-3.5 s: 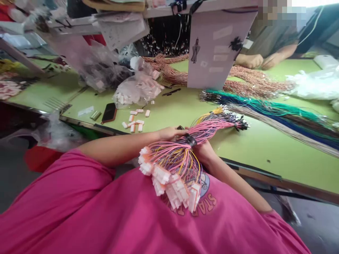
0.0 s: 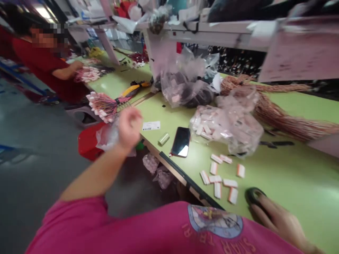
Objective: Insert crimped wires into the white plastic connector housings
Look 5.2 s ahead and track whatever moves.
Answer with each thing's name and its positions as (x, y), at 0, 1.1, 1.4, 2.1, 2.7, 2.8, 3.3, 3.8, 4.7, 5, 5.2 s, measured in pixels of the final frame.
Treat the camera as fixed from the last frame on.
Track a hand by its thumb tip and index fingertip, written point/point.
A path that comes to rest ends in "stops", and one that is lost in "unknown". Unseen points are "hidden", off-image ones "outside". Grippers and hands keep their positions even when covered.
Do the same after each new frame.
black tape roll: (256, 198) (273, 164) (279, 152) stops

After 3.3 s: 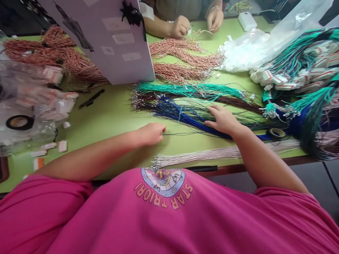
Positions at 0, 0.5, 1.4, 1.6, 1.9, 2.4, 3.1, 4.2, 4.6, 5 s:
blue wire bundle: (209, 129) (204, 127) (209, 131) (206, 130) (206, 130) (207, 133) (208, 134) (206, 133) (203, 135) (203, 135)
left hand: (158, 132)/(162, 131) (161, 107)/(164, 106) (172, 124)/(176, 124) (168, 121)/(173, 118) (165, 125)/(166, 123) (159, 134)/(163, 132) (155, 122)/(157, 123) (176, 128)/(175, 129) (174, 136)/(174, 134) (176, 138)/(175, 139)
right hand: (206, 121)/(207, 109) (211, 125)/(207, 118) (213, 120)/(211, 114) (215, 116)/(212, 111) (217, 121)/(215, 120) (215, 128)/(212, 129) (249, 135)/(249, 136) (216, 130)/(214, 131) (210, 139)/(207, 140) (211, 127)/(208, 126)

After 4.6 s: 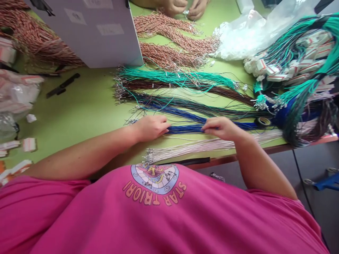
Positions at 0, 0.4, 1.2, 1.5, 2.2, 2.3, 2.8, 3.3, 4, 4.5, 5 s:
white wire bundle: (204, 146) (204, 146) (204, 146) (204, 146) (204, 146) (204, 146) (204, 146) (204, 146) (204, 146) (204, 146) (210, 139)
blue wire bundle: (196, 128) (196, 127) (192, 128) (196, 128) (194, 125) (194, 125) (194, 125) (194, 125) (194, 125) (199, 119) (194, 116)
dark green wire bundle: (199, 109) (199, 109) (199, 109) (199, 109) (188, 102) (186, 101) (178, 98) (176, 92) (181, 79) (206, 83) (250, 91)
left hand: (166, 129)/(166, 127) (169, 131)/(168, 132) (164, 133)/(162, 131) (155, 122)/(156, 119) (146, 108)/(145, 97) (147, 111)/(145, 105) (142, 113)/(143, 109) (136, 106)/(139, 103) (110, 93)/(112, 96) (159, 113)/(159, 102) (170, 151)/(177, 136)
right hand: (204, 131)/(200, 132) (205, 119)/(201, 118) (188, 121)/(188, 122) (197, 113)/(197, 115) (191, 106)/(188, 100) (187, 107)/(185, 100) (180, 104)/(179, 99) (175, 100)/(176, 101) (180, 89)/(192, 90) (208, 90)/(218, 92) (257, 119)/(264, 115)

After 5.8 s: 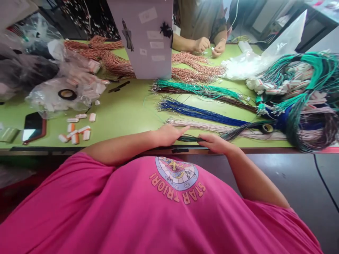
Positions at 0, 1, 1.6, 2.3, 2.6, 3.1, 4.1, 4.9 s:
white wire bundle: (220, 128) (220, 128) (220, 128) (220, 128) (220, 128) (214, 132) (196, 128) (197, 128)
blue wire bundle: (209, 115) (209, 115) (209, 115) (209, 115) (209, 115) (209, 115) (202, 118) (197, 119)
dark green wire bundle: (209, 139) (199, 139) (198, 139) (194, 138) (196, 139) (196, 148) stops
left hand: (176, 140)/(186, 131) (165, 134)/(164, 135) (166, 135)/(165, 136) (142, 133)/(141, 135) (155, 139)/(160, 132) (148, 112)/(146, 113) (165, 122)/(167, 123) (158, 122)/(162, 124)
right hand: (198, 143)/(201, 146) (180, 136)/(181, 138) (181, 134)/(182, 137) (180, 136)/(182, 139) (181, 139)/(184, 141) (193, 128)/(196, 129) (193, 117)/(194, 116) (229, 103)/(227, 99)

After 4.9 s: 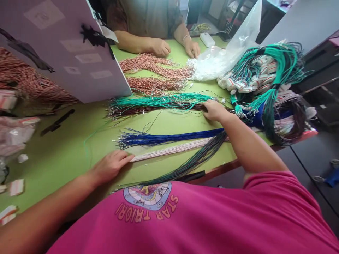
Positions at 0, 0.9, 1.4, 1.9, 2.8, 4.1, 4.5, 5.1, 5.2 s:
white wire bundle: (177, 149) (174, 149) (174, 149) (174, 149) (174, 149) (174, 149) (174, 149) (171, 149) (169, 135)
brown wire bundle: (193, 108) (190, 116) (187, 115) (183, 114) (180, 116) (189, 152) (180, 149) (176, 156) (176, 156)
teal wire bundle: (164, 102) (164, 102) (181, 101) (184, 95) (180, 96) (169, 103) stops
left hand: (126, 159)/(134, 157) (143, 145)/(146, 139) (169, 113)/(175, 97) (169, 92)/(173, 89) (162, 93)/(162, 84) (114, 140)/(126, 140) (146, 169)/(154, 147) (143, 168)/(147, 165) (138, 152)/(142, 147)
right hand: (205, 111)/(202, 106) (204, 122)/(202, 114) (191, 117)/(190, 113) (183, 118)/(182, 111) (181, 120)/(183, 119) (209, 154)/(210, 153) (206, 153)/(204, 150) unknown

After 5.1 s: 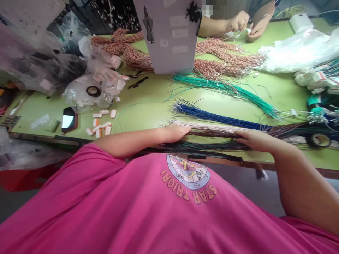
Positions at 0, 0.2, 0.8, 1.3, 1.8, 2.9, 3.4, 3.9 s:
white wire bundle: (212, 128) (212, 117) (219, 121) stops
brown wire bundle: (217, 133) (217, 133) (224, 140) (215, 139) stops
teal wire bundle: (225, 87) (225, 87) (225, 87) (222, 93) (228, 94) (228, 96) (214, 92) (219, 93)
orange twisted wire bundle: (225, 59) (225, 59) (225, 59) (225, 59) (225, 59) (225, 59) (219, 59) (212, 48)
left hand: (185, 132)/(187, 133) (183, 120)/(186, 119) (185, 137)/(188, 131) (140, 104)/(140, 100) (151, 72)/(161, 72) (185, 82)/(188, 80) (182, 83)/(187, 73) (188, 85)/(192, 86)

